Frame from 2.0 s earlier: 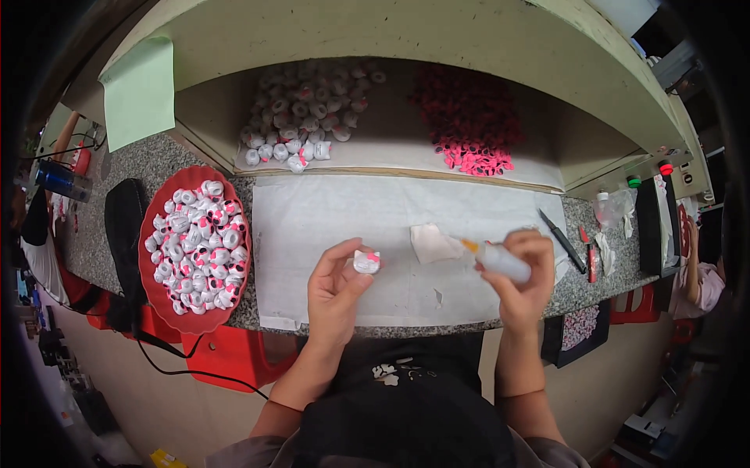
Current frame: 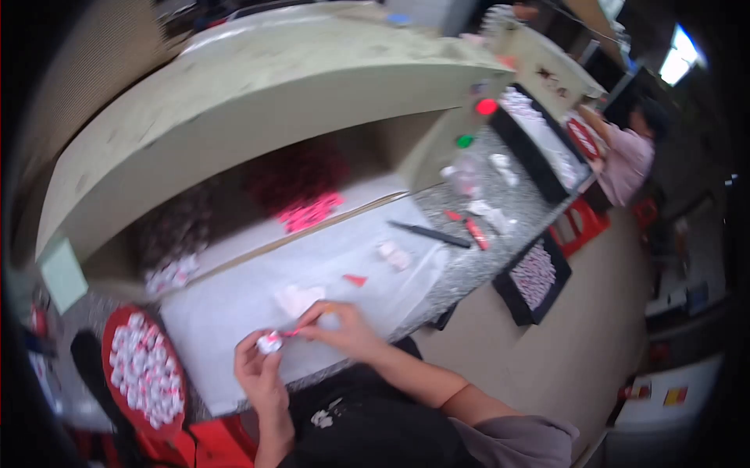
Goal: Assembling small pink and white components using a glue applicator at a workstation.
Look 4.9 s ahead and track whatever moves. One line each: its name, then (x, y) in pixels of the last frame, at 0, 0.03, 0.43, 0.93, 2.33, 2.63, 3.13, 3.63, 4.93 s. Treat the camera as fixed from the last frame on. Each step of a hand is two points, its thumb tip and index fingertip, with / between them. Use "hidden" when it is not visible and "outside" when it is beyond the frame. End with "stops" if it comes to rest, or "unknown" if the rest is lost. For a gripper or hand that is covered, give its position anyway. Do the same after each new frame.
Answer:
translucent glue bottle with orange nozzle: (328, 321) (336, 319) (327, 332) (316, 336) (314, 339) (313, 338) (316, 309) (303, 327) (305, 339)
white toy head with pink bow: (270, 343) (274, 339) (282, 341) (279, 344) (287, 348) (286, 348) (268, 336) (269, 342) (276, 345)
tiny pink sunglasses: (292, 333) (297, 330) (293, 349) (284, 347) (292, 353) (291, 352) (275, 340) (274, 347) (282, 348)
white wiping cloth: (298, 300) (298, 300) (298, 300) (298, 300) (298, 300) (298, 300) (295, 300) (288, 333) (295, 278)
left hand: (275, 355)/(258, 335) (280, 351)/(264, 332) (285, 355)/(274, 337) (283, 357)/(270, 339) (289, 363)/(279, 347) (288, 362)/(278, 346) (270, 349)/(260, 332) (271, 356)/(261, 338) (275, 356)/(268, 340)
right hand: (302, 334)/(302, 330) (309, 329)/(309, 325) (300, 349)/(302, 341) (293, 350)/(295, 340) (296, 356)/(286, 338) (295, 355)/(286, 339) (309, 312)/(301, 296) (282, 343)/(282, 330) (286, 354)/(278, 337)

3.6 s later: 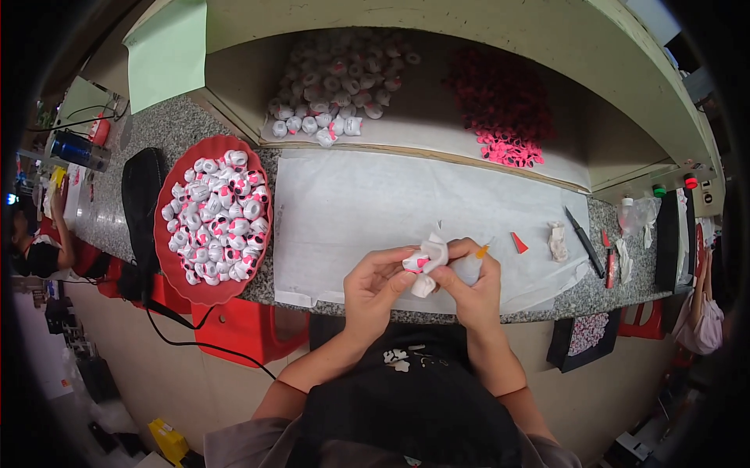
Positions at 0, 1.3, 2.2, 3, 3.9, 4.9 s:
translucent glue bottle with orange nozzle: (466, 268) (462, 282) (490, 409) (388, 266) (369, 270) hidden
white toy head with pink bow: (416, 262) (425, 270) (431, 415) hidden hidden hidden
white wiping cloth: (431, 260) (465, 206) stops
left hand: (410, 278)/(408, 253) (418, 283)/(420, 260) (445, 427)/(427, 424) (218, 245)/(197, 211) outside/(599, 453) (613, 302)/(620, 289)
right hand: (431, 271)/(438, 257) (428, 285)/(431, 262) (431, 434)/(442, 421) (370, 275)/(367, 252) (359, 280)/(360, 265) (456, 276)/(464, 250)

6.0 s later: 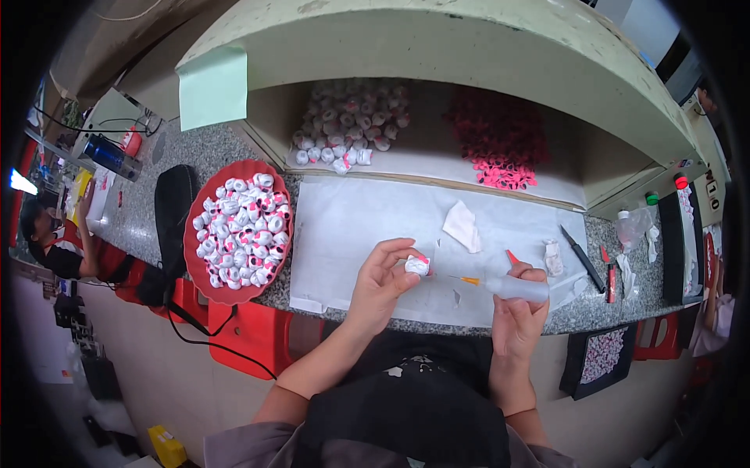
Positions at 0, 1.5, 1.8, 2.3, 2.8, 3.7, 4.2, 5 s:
translucent glue bottle with orange nozzle: (513, 288) (464, 335) (463, 336) (464, 336) (458, 338) (475, 158) (491, 204) (464, 295)
white toy head with pink bow: (417, 266) (415, 282) (418, 282) (418, 283) (420, 285) (380, 258) (381, 257) (418, 285)
tiny pink sunglasses: hidden hidden hidden hidden hidden hidden (462, 199) (420, 295)
left hand: (417, 279)/(415, 249) (414, 298)/(412, 265) (417, 298)/(415, 266) (418, 300)/(417, 267) (419, 301)/(421, 273) (383, 277)/(376, 245) (382, 274)/(375, 244) (411, 299)/(413, 276)
right hand: (511, 298)/(524, 280) (434, 350)/(475, 334) (434, 353)/(473, 335) (438, 349)/(475, 333) (432, 354)/(469, 336) (478, 168)/(473, 148) (465, 206)/(464, 191) (430, 299)/(437, 292)

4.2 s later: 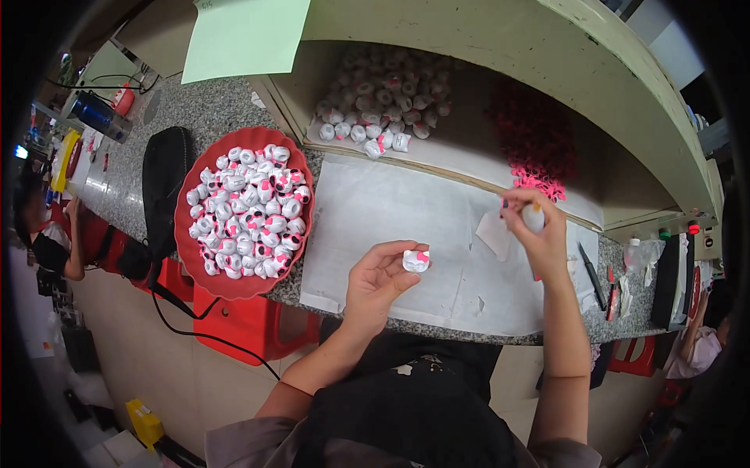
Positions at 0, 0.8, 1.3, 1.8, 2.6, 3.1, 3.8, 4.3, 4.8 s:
translucent glue bottle with orange nozzle: (533, 218) (498, 308) (486, 314) (492, 313) (488, 310) (499, 305) (482, 312) (489, 298) (504, 304)
white toy head with pink bow: (416, 260) (452, 294) (455, 300) (459, 310) (458, 301) (467, 296) (415, 298) hidden hidden
tiny pink sunglasses: (505, 207) (454, 304) (456, 308) (461, 318) (459, 310) (466, 304) hidden hidden hidden
left hand: (416, 279)/(411, 244) (442, 307)/(451, 285) (443, 311)/(450, 290) (449, 321)/(457, 303) (448, 315)/(457, 292) (459, 311)/(465, 289) (413, 306)/(420, 291) (382, 174)/(390, 144) (464, 133)/(469, 113)
right hand: (507, 215)/(509, 199) (463, 309)/(472, 303) (454, 318)/(467, 297) (455, 323)/(465, 304) (457, 314)/(462, 290) (467, 310)/(473, 286) (457, 316)/(472, 272) (474, 308)/(486, 289) (497, 314)/(513, 291)

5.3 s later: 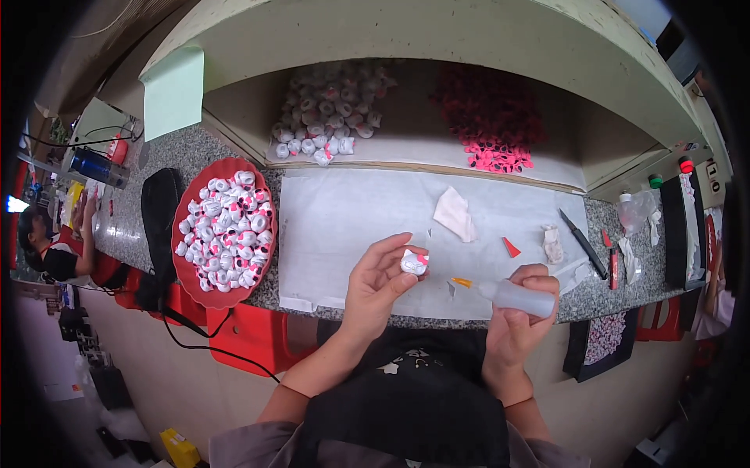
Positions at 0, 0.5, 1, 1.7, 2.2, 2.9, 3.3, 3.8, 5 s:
translucent glue bottle with orange nozzle: (516, 297) (473, 343) (475, 341) (475, 342) (465, 343) (496, 209) (473, 116) (453, 244) (463, 291)
white toy head with pink bow: (414, 262) (415, 277) (417, 277) (423, 278) (422, 282) (341, 243) (346, 250) (408, 263) (412, 277)
tiny pink sunglasses: hidden hidden hidden hidden hidden hidden hidden (409, 244) (413, 290)
left hand: (414, 277)/(411, 244) (415, 295)/(411, 258) (414, 296)/(413, 261) (421, 296)/(421, 263) (423, 300)/(421, 269) (346, 258)/(331, 234) (354, 266)/(339, 240) (411, 282)/(403, 251) (409, 290)/(411, 268)
right hand: (503, 307)/(530, 287) (441, 358)/(482, 339) (443, 354)/(484, 341) (443, 355)/(485, 341) (432, 360)/(475, 341) (486, 223)/(493, 198) (462, 126)/(468, 113) (423, 253)/(421, 245) (428, 293)/(432, 287)

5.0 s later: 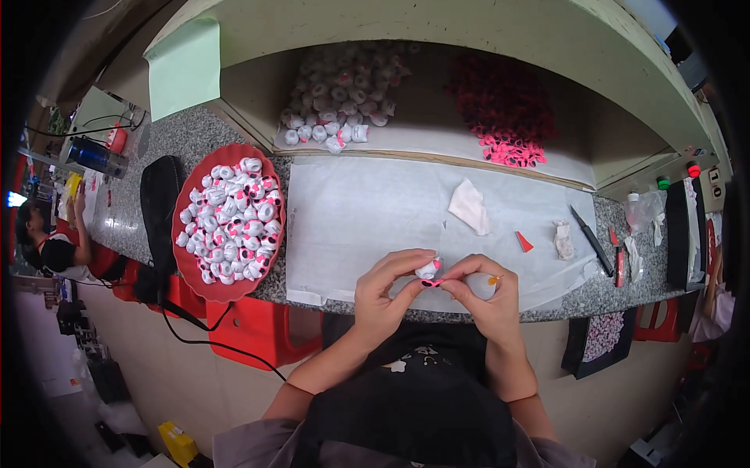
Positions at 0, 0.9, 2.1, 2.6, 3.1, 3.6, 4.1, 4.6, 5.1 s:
translucent glue bottle with orange nozzle: (480, 284) (468, 290) (467, 288) (471, 286) (449, 284) (472, 266) (465, 287) stops
white toy head with pink bow: (428, 269) (428, 288) (428, 282) (435, 277) (411, 283) hidden hidden hidden hidden
tiny pink sunglasses: (430, 283) (430, 296) (431, 289) (438, 285) (416, 289) hidden hidden hidden hidden
left hand: (425, 283)/(427, 260) (419, 303)/(425, 281) (422, 295)/(423, 270) (425, 292)/(431, 267) (402, 299)/(405, 278) (353, 151)/(353, 119) (363, 50)/(349, 23) (380, 44)/(370, 30) (369, 41)/(355, 26)
right hand: (445, 286)/(449, 280) (428, 302)/(437, 282) (434, 293)/(435, 269) (435, 292)/(442, 267) (419, 293)/(427, 259) (462, 281)/(465, 258) (449, 294)/(457, 273) (450, 291)/(457, 272) (448, 288)/(453, 269)

